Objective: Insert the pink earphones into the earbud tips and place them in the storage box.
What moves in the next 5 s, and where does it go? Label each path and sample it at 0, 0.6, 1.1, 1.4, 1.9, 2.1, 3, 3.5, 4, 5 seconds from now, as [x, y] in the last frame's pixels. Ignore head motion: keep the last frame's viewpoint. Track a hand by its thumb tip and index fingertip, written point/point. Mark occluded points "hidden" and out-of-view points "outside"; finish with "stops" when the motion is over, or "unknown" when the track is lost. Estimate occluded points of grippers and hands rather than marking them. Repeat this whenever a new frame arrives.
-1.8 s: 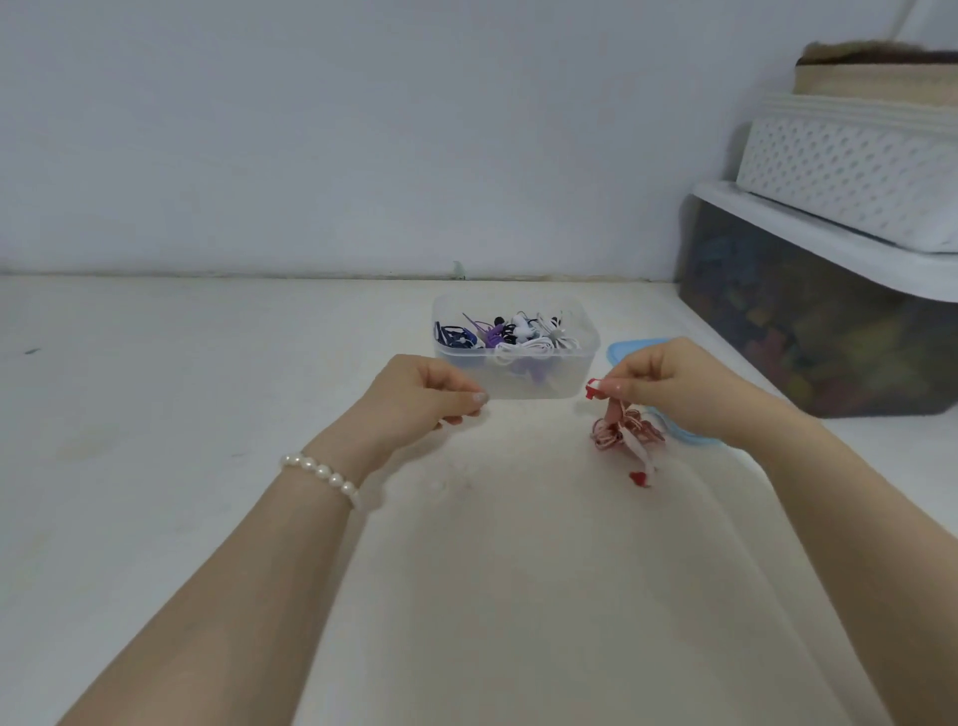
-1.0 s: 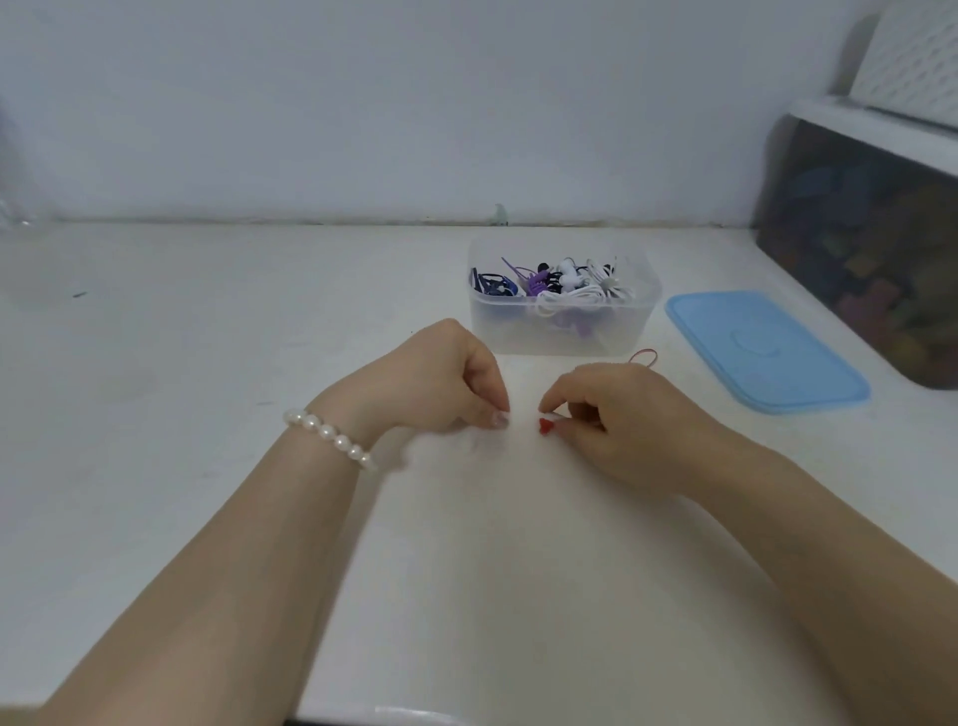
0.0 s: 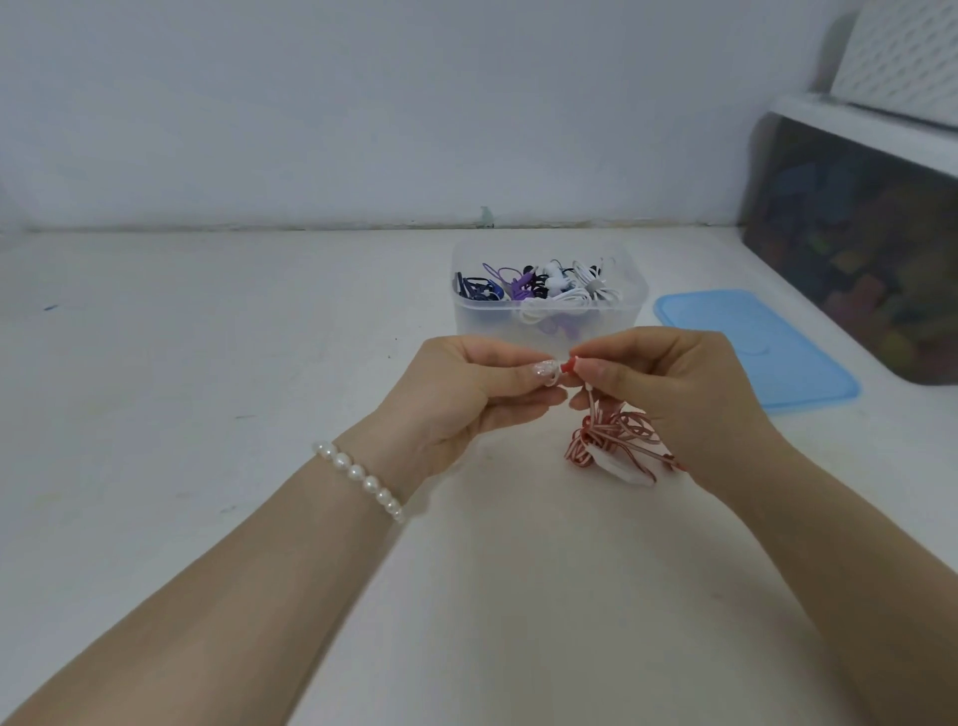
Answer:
pink wired earphones: [611, 439] [608, 439] [608, 440] [607, 440] [597, 435] [592, 433] [594, 427] [603, 428] [593, 434] [595, 443]
translucent silicone earbud tip: [555, 370] [560, 368] [564, 371] [565, 371] [564, 362] [564, 358] [564, 356] [572, 350] [575, 346] [573, 356]
left hand: [555, 375]/[564, 367] [552, 375]/[559, 364] [557, 387]/[564, 367] [562, 392]/[571, 374] [559, 378]/[566, 358] [563, 371]/[567, 352] [551, 368]/[565, 348] [559, 360]/[575, 347] [570, 358]/[584, 360] [569, 366]/[574, 325]
right hand: [570, 368]/[568, 355] [569, 368]/[566, 361] [571, 366]/[572, 363] [568, 368]/[568, 367] [567, 361]/[566, 359] [571, 355]/[567, 352] [567, 355]/[565, 348] [574, 348]/[576, 339] [590, 350]/[568, 345] [578, 357]/[570, 361]

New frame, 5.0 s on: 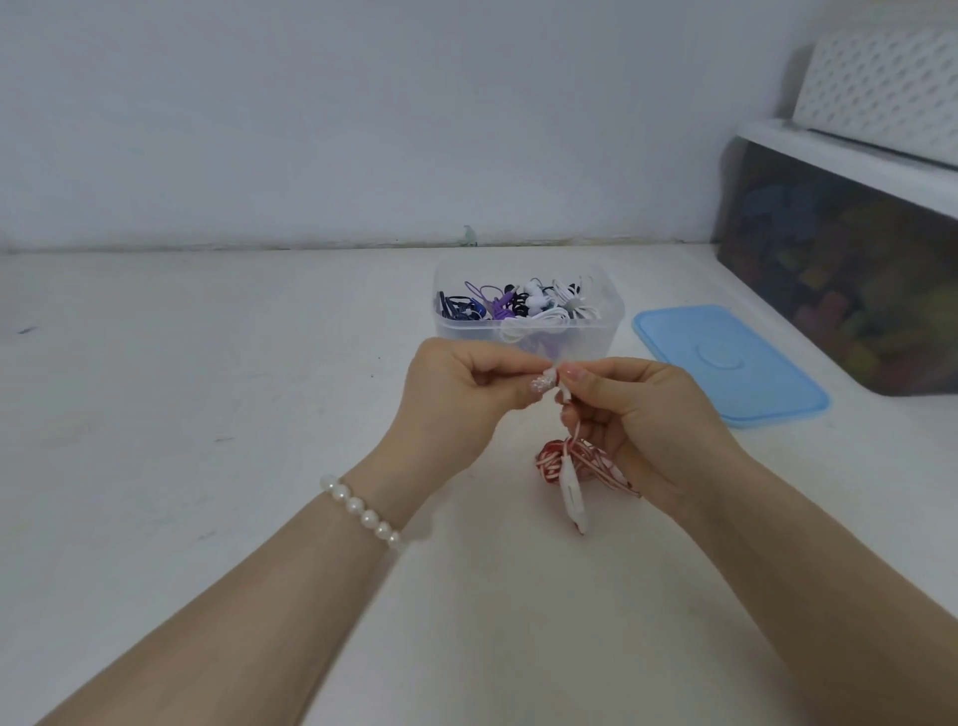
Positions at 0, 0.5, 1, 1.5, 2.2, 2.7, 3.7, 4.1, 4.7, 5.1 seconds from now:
pink wired earphones: [573, 460] [569, 459] [578, 436] [543, 400] [576, 394] [547, 410] [536, 413] [527, 433] [552, 410] [549, 420]
translucent silicone earbud tip: [551, 374] [547, 371] [587, 337] [611, 344] [638, 336] [600, 364] hidden hidden hidden hidden
translucent silicone earbud tip: hidden hidden hidden hidden hidden [467, 474] hidden hidden [446, 484] [517, 376]
left hand: [547, 384]/[551, 343] [531, 380]/[531, 333] [574, 497]/[600, 407] [551, 384]/[568, 393] [539, 428]/[569, 371] [505, 380]/[521, 358] [510, 385]/[503, 367] [499, 387]/[498, 366] [447, 490]/[451, 472] [510, 388]/[519, 375]
right hand: [555, 375]/[547, 379] [554, 374]/[547, 374] [590, 339]/[580, 336] [612, 341]/[612, 337] [641, 335]/[636, 329] [598, 364]/[601, 362] [504, 410]/[509, 388] [515, 393]/[508, 392] [560, 362]/[555, 361] [546, 376]/[539, 374]

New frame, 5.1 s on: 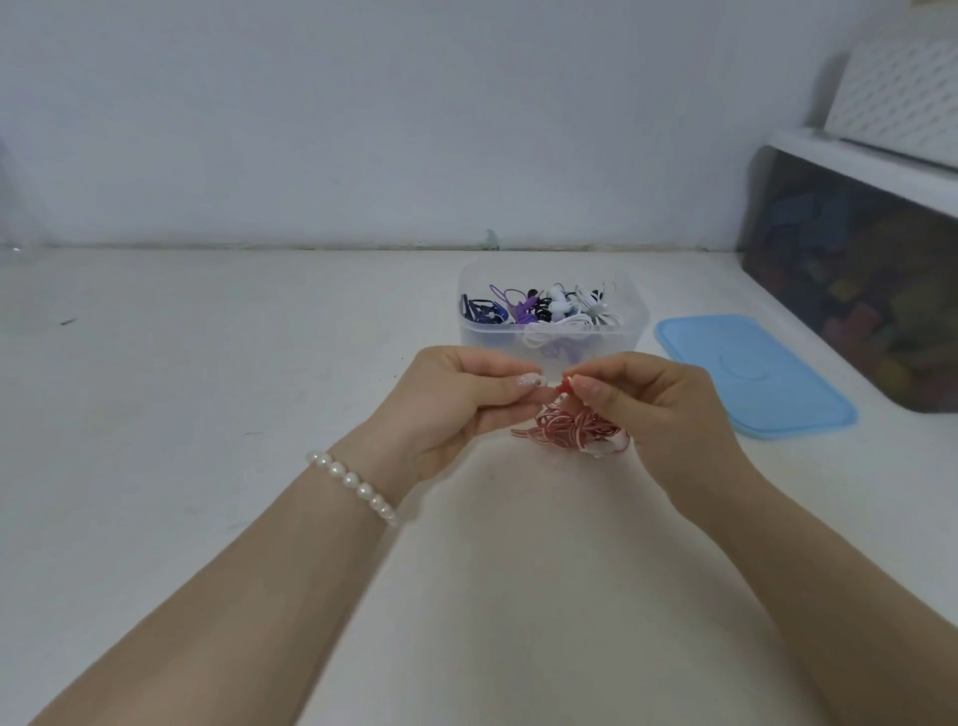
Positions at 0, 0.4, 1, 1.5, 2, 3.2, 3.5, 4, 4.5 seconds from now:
pink wired earphones: [573, 425] [577, 423] [579, 427] [580, 430] [582, 431] [580, 431] [579, 427] [577, 440] [577, 448]
translucent silicone earbud tip: [542, 380] [548, 381] [554, 386] [556, 385] [560, 386] [578, 369] [578, 364] [576, 372] [572, 383]
left hand: [534, 392]/[543, 379] [542, 389]/[543, 381] [551, 391]/[554, 379] [553, 396]/[558, 378] [556, 394]/[564, 381] [574, 398]/[584, 369] [561, 364]/[571, 359] [577, 382]/[585, 380] [568, 390]/[578, 387]
right hand: [571, 382]/[564, 379] [571, 380]/[567, 374] [566, 384]/[562, 380] [569, 381]/[566, 372] [574, 380]/[570, 379] [580, 366]/[576, 362] [587, 358]/[579, 355] [592, 369]/[573, 366] [575, 378]/[568, 377]

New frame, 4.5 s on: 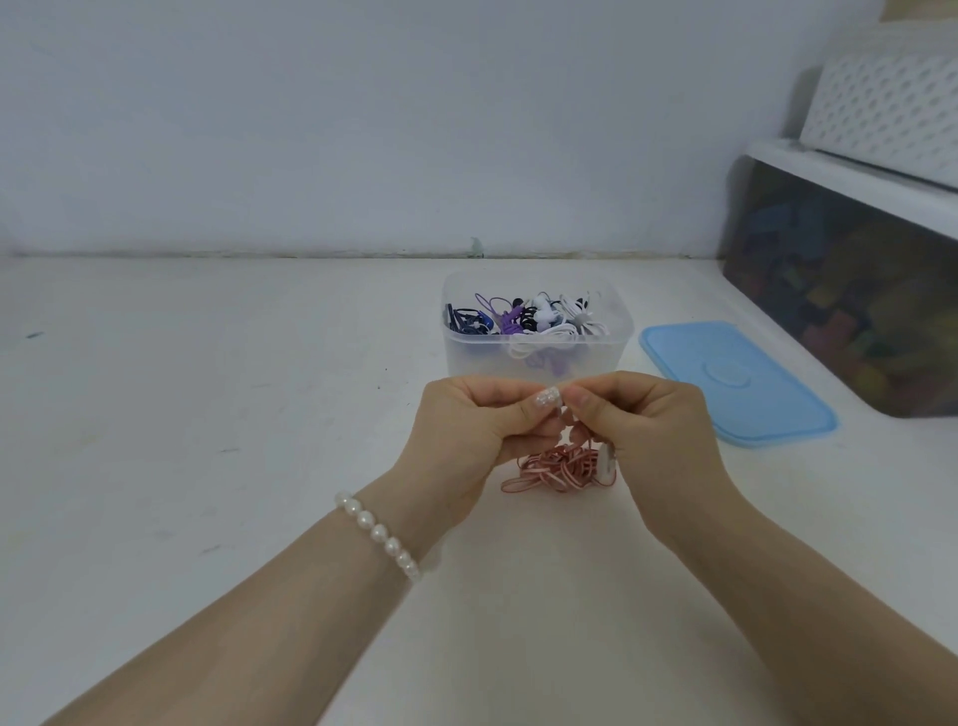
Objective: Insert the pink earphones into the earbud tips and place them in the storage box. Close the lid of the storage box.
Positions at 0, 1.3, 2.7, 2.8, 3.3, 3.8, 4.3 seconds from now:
pink wired earphones: [563, 464] [583, 449] [538, 341] [530, 334] [514, 341] stops
blue plastic box lid: [735, 380] [735, 380] [735, 380] [735, 380] [735, 380] [737, 368] [744, 217]
left hand: [554, 401]/[564, 399] [587, 496]/[576, 434] [538, 327]/[532, 348] [544, 360]/[522, 393] [507, 295]/[512, 283] [589, 421]/[533, 371] [532, 361]/[513, 324]
right hand: [560, 389]/[554, 389] [586, 496]/[583, 467] [590, 400]/[568, 396] [596, 403]/[573, 398] [700, 408]/[717, 391] [742, 444]/[747, 448] [946, 174]/[907, 188]

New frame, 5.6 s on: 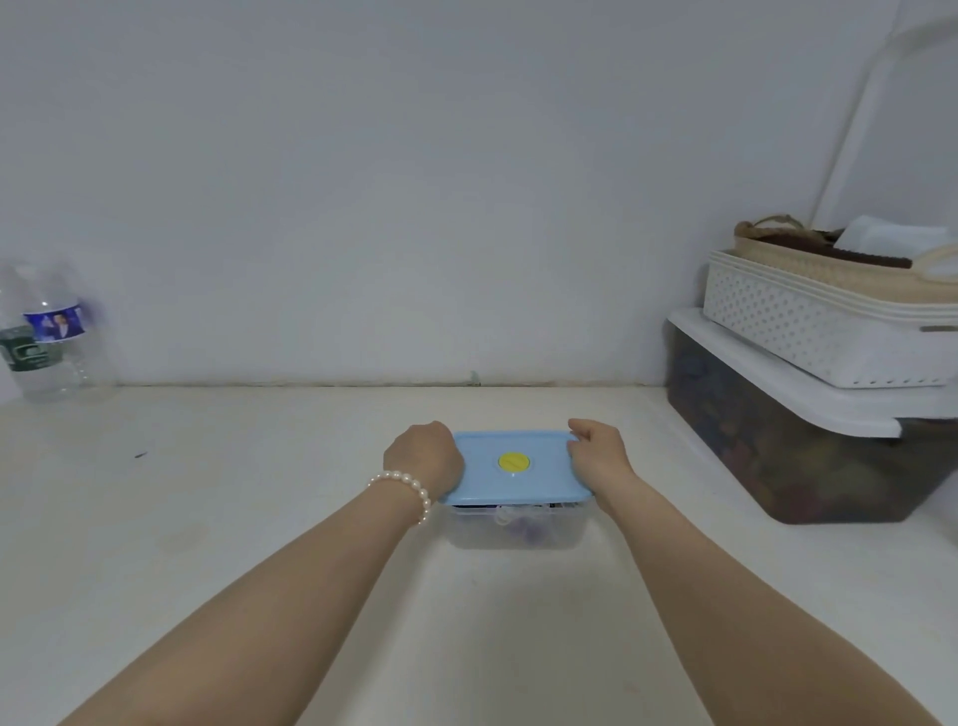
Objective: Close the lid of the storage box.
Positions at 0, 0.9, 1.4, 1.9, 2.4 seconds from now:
blue plastic box lid: [515, 466] [514, 472] [516, 475] [508, 476] [460, 493]
left hand: [434, 452]/[436, 457] [439, 449]/[433, 457] [487, 441]/[489, 404] [527, 474]/[515, 440] [448, 513]/[442, 477]
right hand: [575, 444]/[573, 422] [580, 451]/[579, 449] [556, 439]/[558, 415] [532, 458]/[538, 434] [488, 495]/[493, 470]

